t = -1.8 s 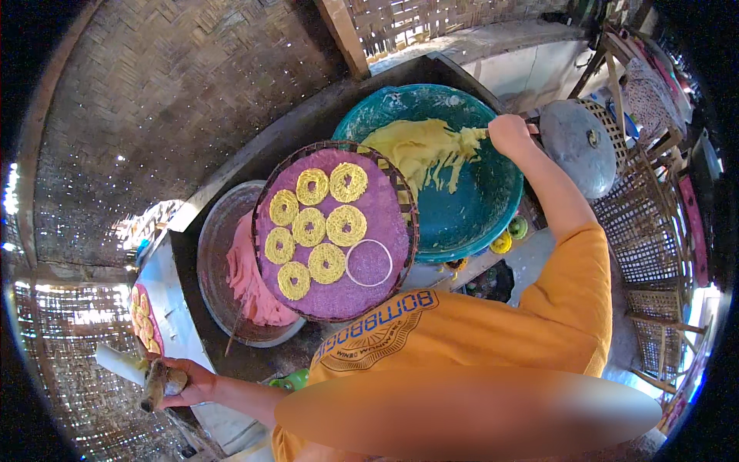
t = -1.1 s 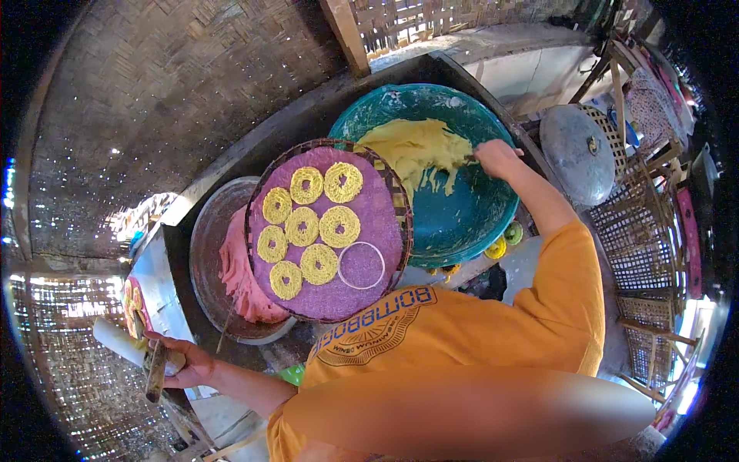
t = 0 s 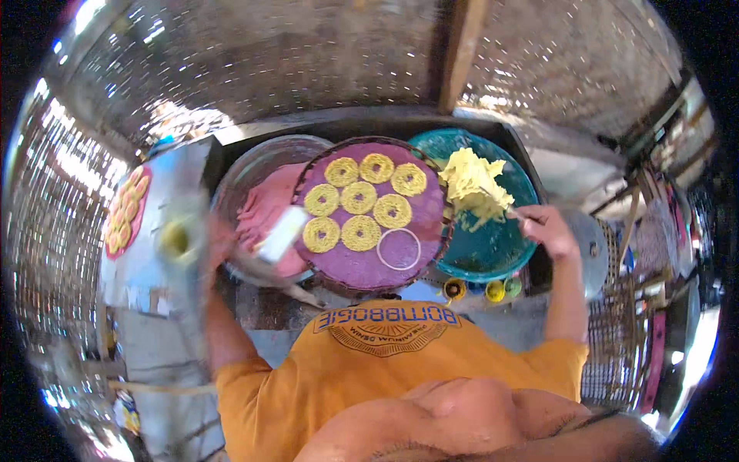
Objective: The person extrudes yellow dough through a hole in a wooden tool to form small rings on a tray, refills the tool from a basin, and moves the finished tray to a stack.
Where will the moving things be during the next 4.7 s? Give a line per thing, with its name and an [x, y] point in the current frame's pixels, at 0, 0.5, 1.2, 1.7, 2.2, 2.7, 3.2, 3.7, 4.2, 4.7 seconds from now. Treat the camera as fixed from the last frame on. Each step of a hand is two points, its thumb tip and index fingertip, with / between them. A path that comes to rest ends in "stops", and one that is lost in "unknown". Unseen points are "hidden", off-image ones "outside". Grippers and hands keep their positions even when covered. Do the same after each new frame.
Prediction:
wooden press for yellow dough: [179, 243] [317, 243] [306, 228] [310, 229] [300, 222] [308, 222] [330, 205] [317, 207] [328, 200] [249, 184]
wooden spatula for yellow dough: [508, 213] [411, 198] [369, 194] [358, 225] [377, 207] [342, 237] [341, 197] [359, 209] [372, 200] [500, 218]
left hand: [207, 228]/[206, 220] [325, 239]/[320, 211] [307, 219]/[302, 198] [314, 226]/[310, 209] [303, 221]/[295, 200] [314, 223]/[309, 200] [305, 164]/[329, 157] [290, 164]/[309, 157] [307, 159]/[327, 152] [262, 181]/[267, 166]
right hand: [523, 225]/[511, 216] [443, 204]/[430, 180] [414, 200]/[397, 175] [380, 229]/[356, 220] [418, 212]/[416, 191] [356, 240]/[326, 230] [366, 215]/[365, 206] [389, 219]/[392, 212] [396, 212]/[397, 202] [509, 221]/[523, 207]

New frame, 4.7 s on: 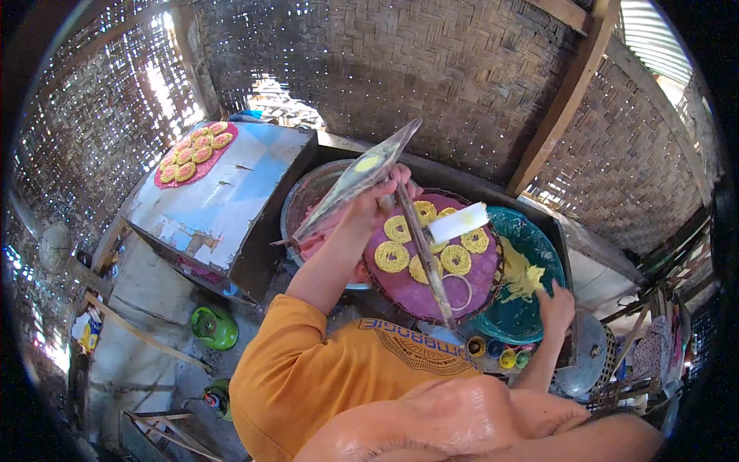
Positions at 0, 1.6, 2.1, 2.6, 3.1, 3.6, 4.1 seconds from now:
wooden press for yellow dough: [375, 185] [477, 251] [496, 277] [480, 272] [479, 262] [462, 273] [386, 253]
wooden spatula for yellow dough: [538, 289] hidden hidden hidden hidden [505, 309] [505, 309]
left hand: [391, 187]/[395, 178] [454, 276]/[472, 240] [476, 194]/[488, 184] [428, 199]/[452, 201] [431, 192]/[450, 199] [413, 195]/[436, 204] [390, 258]/[389, 239]
right hand: [544, 293]/[557, 285] [510, 303]/[472, 284] [548, 291]/[499, 312] [518, 295]/[494, 308] [511, 285]/[499, 289] [493, 303]/[481, 304] [446, 320]/[413, 290]

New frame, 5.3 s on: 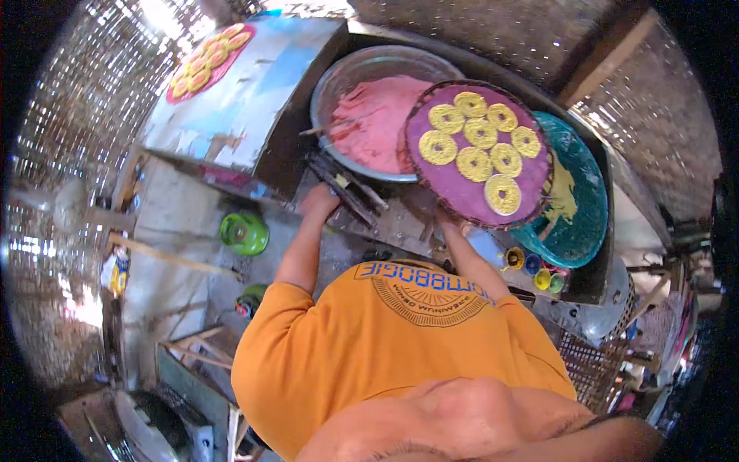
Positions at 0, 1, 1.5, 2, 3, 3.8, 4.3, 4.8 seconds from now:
wooden press for pink dough: [432, 225] [551, 274] [573, 210] [552, 179] [533, 145] [514, 123] [472, 113] [478, 96]
left hand: [339, 197]/[329, 194] [502, 155]/[518, 136] [569, 109]/[613, 72] [502, 68]/[532, 81] [473, 36]/[500, 46] [430, 20]/[477, 18] [385, 31]/[413, 20] [384, 16]/[423, 4]
right hand: [432, 206]/[455, 201] [570, 330]/[536, 280] [597, 278]/[537, 234] [595, 215]/[555, 212] [572, 189]/[539, 189] [562, 163]/[535, 170] [515, 142]/[500, 154] [524, 124]/[503, 133]

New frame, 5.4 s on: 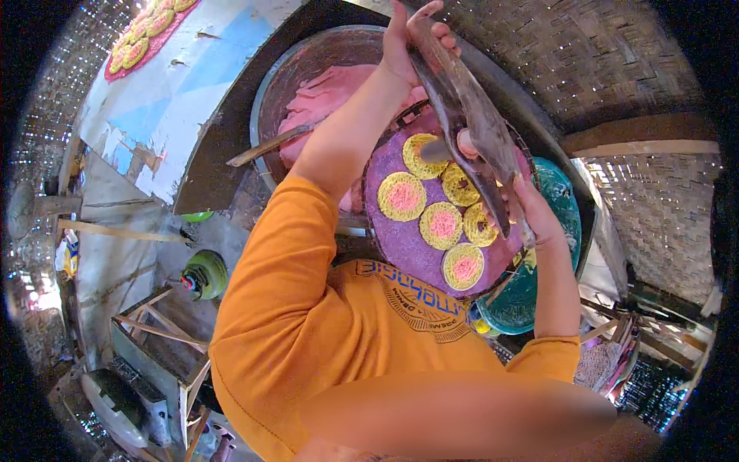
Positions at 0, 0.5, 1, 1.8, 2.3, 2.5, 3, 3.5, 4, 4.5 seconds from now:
wooden press for pink dough: [476, 133] [510, 123] [512, 121] [545, 154] [540, 149] [546, 149] [511, 174] [546, 200] [527, 220] [563, 199]
left hand: [393, 5]/[438, 4] outside [439, 0]/[489, 14] [498, 30]/[535, 51] [491, 31]/[528, 51] [504, 7]/[555, 31] [455, 37]/[497, 56] [516, 40]/[564, 78] [501, 85]/[533, 113] [549, 67]/[577, 101]
right hand: [515, 175]/[490, 188] [549, 178]/[511, 175] [541, 157]/[517, 174] [570, 193]/[546, 209] [565, 193]/[545, 210] [565, 201]/[538, 214] [532, 217]/[517, 239] [565, 258]/[532, 259] [541, 267]/[523, 281] [572, 246]/[552, 260]

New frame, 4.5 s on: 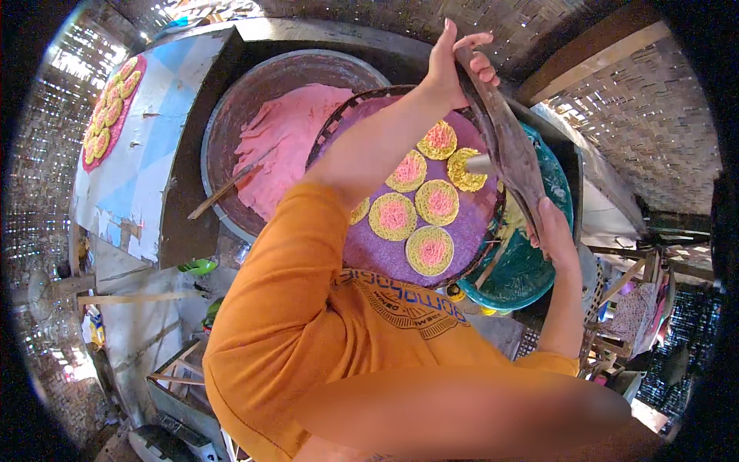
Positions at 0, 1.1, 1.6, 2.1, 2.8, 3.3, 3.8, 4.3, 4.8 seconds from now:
wooden press for pink dough: [508, 148] [568, 241] [524, 316] [478, 321] [404, 283] [411, 286] stops
white ring mold: [430, 251] [430, 251] [435, 250] [436, 250] [336, 266] [343, 247] stops
left hand: [443, 19]/[490, 39] [454, 219]/[476, 168] [430, 274]/[452, 221] [432, 268]/[444, 216] [331, 281]/[337, 250] [306, 201]/[310, 206] [334, 139]/[321, 139] [329, 132]/[318, 128] [340, 134]/[352, 126]
right hand: [545, 196]/[530, 217] [540, 315]/[522, 276] [489, 367]/[483, 339] [449, 367]/[450, 355] [414, 314]/[435, 310] [469, 266]/[471, 265] [485, 192]/[495, 182] [490, 194]/[496, 186] [500, 197]/[515, 185]

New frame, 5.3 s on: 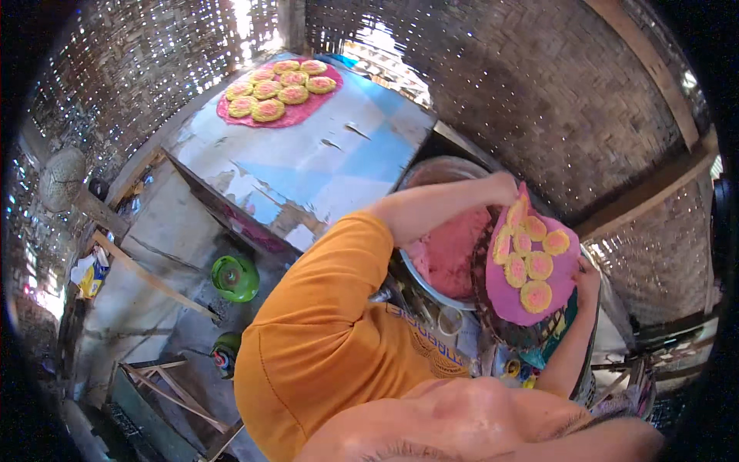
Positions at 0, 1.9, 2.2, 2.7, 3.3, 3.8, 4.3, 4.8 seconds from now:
purple round mat with dough rings: [531, 263] [348, 116] stops
round woven bamboo tray: [514, 295] [492, 269] [495, 274] [498, 277] [510, 268] [518, 284] stops
plain pink round mat: hidden [264, 212] [266, 209] [268, 203] [212, 244] [216, 272] [251, 359] [306, 359]
left hand: [511, 203]/[507, 202] [258, 219]/[244, 220] [254, 216]/[249, 218] [262, 202]/[254, 205] [174, 254]/[176, 241] [222, 279]/[216, 279] [213, 344]/[210, 340] [219, 362]/[215, 353]
right hand: [576, 271]/[576, 257] [497, 236]/[494, 219] [496, 250]/[493, 233] [491, 263]/[487, 247] [474, 273]/[469, 258] [322, 297]/[301, 266] [259, 331]/[242, 327] [337, 347]/[307, 328]

